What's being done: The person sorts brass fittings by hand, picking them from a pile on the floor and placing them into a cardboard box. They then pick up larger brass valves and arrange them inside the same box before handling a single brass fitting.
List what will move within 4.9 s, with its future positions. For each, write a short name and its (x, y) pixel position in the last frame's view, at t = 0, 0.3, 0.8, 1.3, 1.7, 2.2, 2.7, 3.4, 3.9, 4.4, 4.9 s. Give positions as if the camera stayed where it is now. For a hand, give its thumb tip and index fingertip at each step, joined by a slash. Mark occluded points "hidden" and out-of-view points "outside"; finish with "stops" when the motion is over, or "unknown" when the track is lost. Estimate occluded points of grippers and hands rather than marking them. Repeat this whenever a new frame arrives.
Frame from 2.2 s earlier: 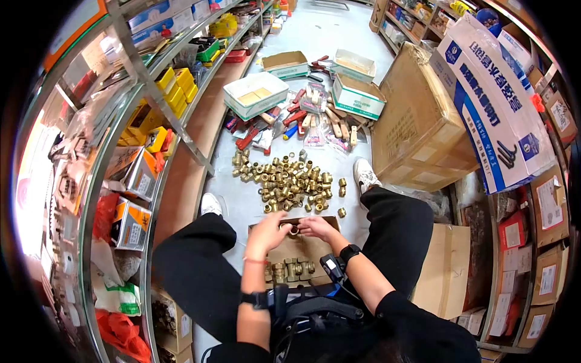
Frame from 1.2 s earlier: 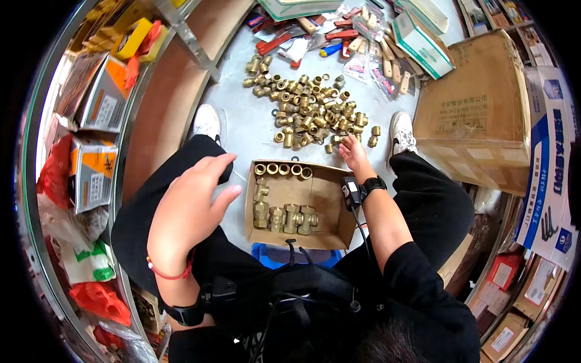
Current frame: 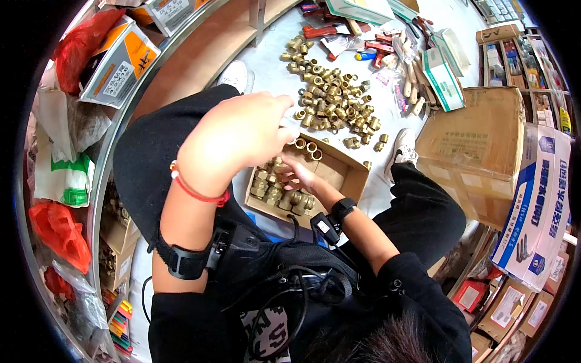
brass tee fitting: (279, 169) (284, 167) (280, 166) (285, 167) (282, 168) hidden hidden (317, 185) stops
right hand: (283, 157)/(278, 167) (283, 153)/(283, 159) (288, 157)/(283, 164) (292, 159)/(290, 164) (287, 154)/(288, 158) (278, 168)/(288, 167) (512, 333)/(499, 313) outside outside stops

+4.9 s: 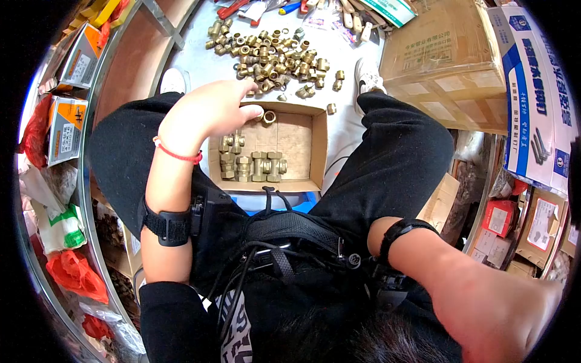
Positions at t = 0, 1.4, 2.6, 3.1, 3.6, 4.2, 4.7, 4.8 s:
small brass fitting: hidden hidden (311, 91) (313, 95) (309, 88) (275, 77) (292, 21) (280, 41)
left hand: (252, 110)/(251, 87) (234, 111)/(234, 82) (229, 117)/(225, 94) (229, 114)/(224, 92) (231, 115)/(228, 92) (247, 115)/(243, 93) (232, 92)/(222, 76) (237, 101)/(228, 82)
right hand: outside/(472, 353) (323, 90)/(325, 94) (312, 96)/(312, 92) (311, 98)/(313, 89) (307, 91)/(310, 83) (267, 84)/(272, 72) (302, 19)/(296, 15) (286, 43)/(281, 38)

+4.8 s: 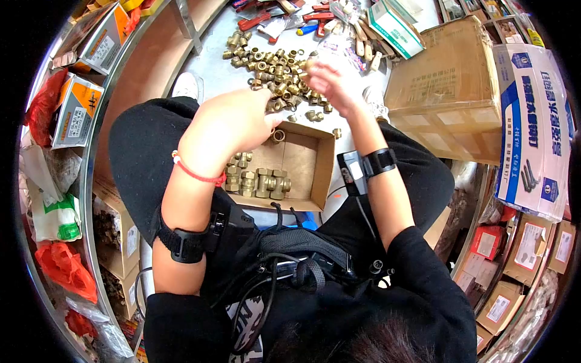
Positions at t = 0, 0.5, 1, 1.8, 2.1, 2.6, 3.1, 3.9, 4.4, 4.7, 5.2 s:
small brass fitting: (308, 65) (298, 159) (298, 147) (293, 137) stops
brass hex reducer fitting: hidden hidden hidden hidden hidden hidden (305, 88) (308, 92) (306, 77) (321, 79) (319, 87)
left hand: (272, 119)/(262, 99) (259, 127)/(252, 104) (253, 127)/(253, 102) (257, 129)/(256, 104) (308, 123)/(322, 114) (272, 294)/(328, 349) (175, 239)/(182, 237) (135, 260)/(124, 227) (271, 57)/(278, 45) (299, 95)/(289, 53) (315, 109)/(320, 71)
right hand: (314, 69)/(308, 62) (294, 158)/(297, 160) (297, 138)/(302, 143) (302, 139)/(295, 141) (290, 149)/(288, 154) (312, 101)/(309, 106) (316, 97)/(303, 84) (315, 95)/(315, 94) (319, 74)/(312, 80) (356, 58)/(329, 79) (374, 72)/(341, 101)

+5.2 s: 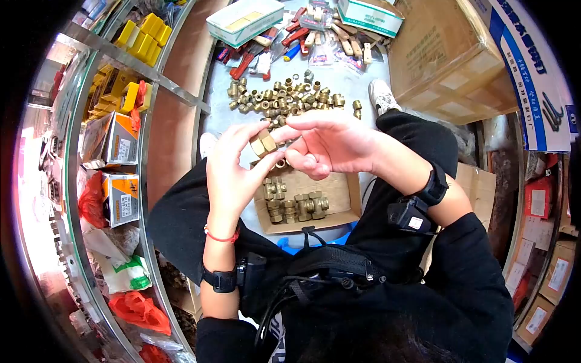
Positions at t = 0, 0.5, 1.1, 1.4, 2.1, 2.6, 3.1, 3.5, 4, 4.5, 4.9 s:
brass hex reducer fitting: (263, 143) (257, 146) (249, 151) (256, 163) (257, 158) (259, 146) stops
left hand: (278, 155)/(268, 123) (272, 158)/(260, 125) (268, 164)/(254, 135) (273, 179)/(262, 143) (274, 176)/(260, 134) (243, 150)/(248, 132) (247, 150)/(254, 139) (247, 150)/(252, 138) (252, 153)/(255, 138) stops
right hand: (291, 113)/(277, 151) (287, 129)/(267, 154) (276, 142)/(267, 139) (266, 148)/(257, 153) (267, 150)/(258, 149) (265, 138)/(261, 141) (269, 141)/(263, 141) (269, 138)/(266, 141) stops

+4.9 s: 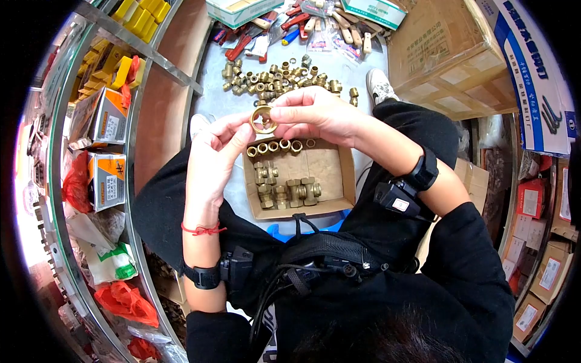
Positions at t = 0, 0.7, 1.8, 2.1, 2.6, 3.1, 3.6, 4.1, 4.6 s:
brass hex reducer fitting: (264, 120) (261, 125) (258, 120) (259, 124) (265, 127) (280, 123) (305, 134) (302, 139) (320, 142)
left hand: (252, 126)/(255, 115) (258, 129)/(255, 115) (257, 131)/(252, 112) (253, 125)/(251, 113) (256, 127)/(262, 122) (228, 120)/(229, 100) (210, 124)/(221, 107) (216, 120)/(225, 103) (225, 119)/(232, 104)
right hand: (274, 113)/(269, 118) (271, 125)/(265, 116) (272, 133)/(262, 111) (272, 144)/(259, 94) (272, 141)/(262, 111) (280, 140)/(278, 117) (300, 142)/(304, 129) (296, 147)/(303, 135) (314, 148)/(324, 141)

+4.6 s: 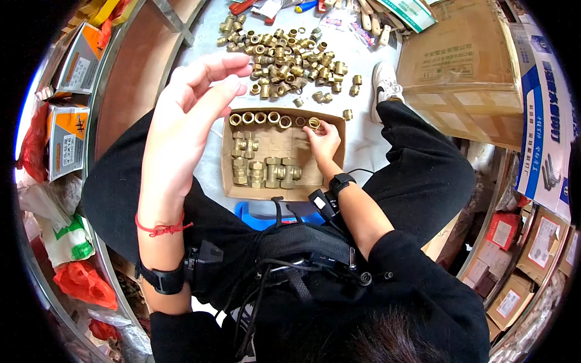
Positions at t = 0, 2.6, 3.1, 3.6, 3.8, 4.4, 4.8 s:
brass hex reducer fitting: (314, 123) (300, 123) stops
right hand: (306, 129)/(318, 124) (293, 126)/(303, 130) (295, 128)/(304, 129) (302, 120)/(308, 123) stops

